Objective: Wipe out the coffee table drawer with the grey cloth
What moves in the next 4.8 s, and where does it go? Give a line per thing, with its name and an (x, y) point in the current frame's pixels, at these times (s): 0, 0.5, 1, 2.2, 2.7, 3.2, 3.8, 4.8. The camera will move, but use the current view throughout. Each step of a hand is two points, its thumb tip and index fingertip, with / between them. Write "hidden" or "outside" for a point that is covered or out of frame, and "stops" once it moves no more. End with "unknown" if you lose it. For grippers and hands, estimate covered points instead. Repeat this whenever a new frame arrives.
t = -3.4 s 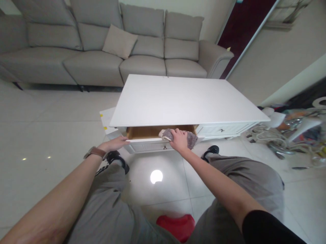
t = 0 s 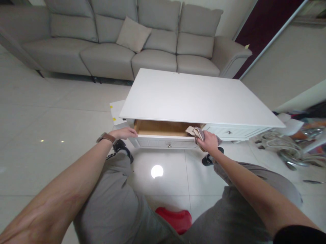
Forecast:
grey patterned cloth: (200, 134) (200, 141) (201, 146) (133, 153) (137, 132) (142, 128) (191, 135) (199, 150)
wooden drawer with white front: (167, 134) (169, 137) (169, 139) hidden (166, 145) stops
left hand: (139, 137)/(137, 138) (137, 145)/(134, 144) (134, 150)/(132, 148) unknown
right hand: (198, 138)/(202, 135) (199, 143)/(202, 142) (199, 146)/(202, 146) (131, 153)/(132, 147) (135, 134)/(130, 128) (146, 127)/(146, 124) (192, 133)/(193, 130) (204, 149)/(201, 146)

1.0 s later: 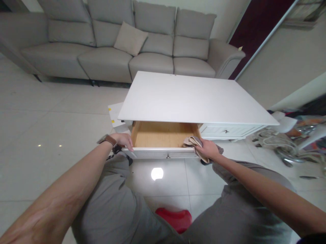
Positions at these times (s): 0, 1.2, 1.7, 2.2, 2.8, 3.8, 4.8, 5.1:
grey patterned cloth: (199, 146) (131, 154) (136, 133) (140, 129) (188, 135) (197, 149) (150, 135) (154, 135)
right hand: (197, 146)/(200, 145) (130, 154)/(131, 148) (133, 135)/(129, 130) (144, 128)/(144, 125) (189, 133)/(190, 130) (201, 149)/(199, 145) (150, 138)/(143, 134) (153, 138)/(146, 136)

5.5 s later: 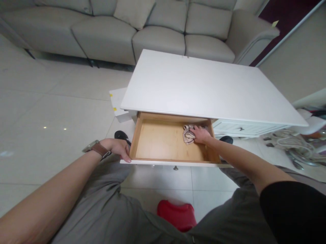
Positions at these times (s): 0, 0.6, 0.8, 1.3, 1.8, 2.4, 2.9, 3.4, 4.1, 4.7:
grey patterned cloth: (194, 134) (188, 140) (176, 131) (154, 140) (193, 130) (192, 149) (162, 142) (165, 139) (186, 133) (159, 128)
right hand: (195, 137)/(191, 130) (191, 144)/(186, 135) (176, 135)/(172, 127) (152, 145)/(142, 141) (191, 135)/(185, 126) (195, 157)/(183, 150) (162, 148)/(152, 142) (166, 143)/(159, 136) (185, 137)/(182, 128) (156, 129)/(150, 128)

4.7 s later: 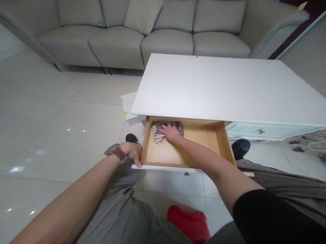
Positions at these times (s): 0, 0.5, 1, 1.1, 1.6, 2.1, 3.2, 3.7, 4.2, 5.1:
grey patterned cloth: (168, 131) (203, 148) (189, 151) (187, 151) (168, 145) (205, 144) (205, 153) (227, 94) (235, 99) (233, 104)
wooden drawer with white front: (186, 146) (186, 145) (185, 145) (185, 144) (186, 144) (185, 145) (193, 143) (193, 143) (187, 146) (186, 145)
left hand: (140, 171)/(136, 163) (139, 169)/(137, 164) (139, 169)/(137, 163) (139, 169)/(137, 163) (140, 167)/(138, 164) (146, 159)/(138, 156) (198, 148)/(206, 144) (189, 127)/(187, 112) (181, 171)/(185, 170) (181, 170)/(186, 171)
right hand: (165, 132)/(159, 131) (205, 157)/(201, 143) (194, 160)/(185, 147) (191, 159)/(182, 147) (171, 149)/(164, 141) (206, 144)/(201, 137) (208, 160)/(199, 137) (243, 98)/(244, 92) (241, 111)/(244, 109) (232, 114)/(232, 106)

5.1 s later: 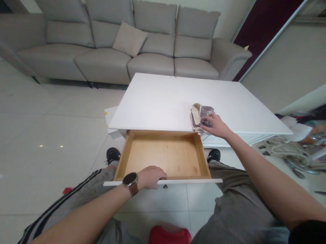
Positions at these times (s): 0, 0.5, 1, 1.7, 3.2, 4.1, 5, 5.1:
wooden drawer with white front: (164, 157) (164, 158) (164, 157) (165, 147) (166, 138) stops
left hand: (157, 184)/(163, 184) (158, 184)/(163, 185) (158, 183)/(163, 184) (158, 159)/(165, 153) (151, 131)/(155, 121) (147, 130)/(149, 115) (191, 196)/(194, 182) (190, 190)/(189, 182)
right hand: (201, 126)/(201, 119) (198, 130)/(197, 130) (202, 130)/(201, 129) (207, 132)/(207, 133) (180, 131)/(174, 121) (177, 131)/(170, 121) (205, 231)/(160, 166) (200, 192)/(164, 160)

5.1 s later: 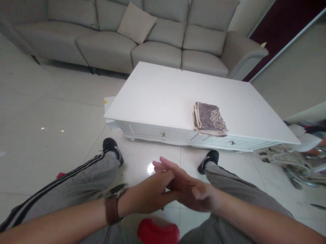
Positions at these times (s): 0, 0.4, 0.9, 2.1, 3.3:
left hand: (184, 197)/(183, 187) (186, 178)/(194, 169) (189, 185)/(187, 182) (178, 184)/(179, 186) (182, 185)/(187, 179)
right hand: (195, 205)/(158, 160) (196, 160)/(167, 146) (209, 161)/(176, 147) (204, 200)/(168, 167) (201, 243)/(165, 184)

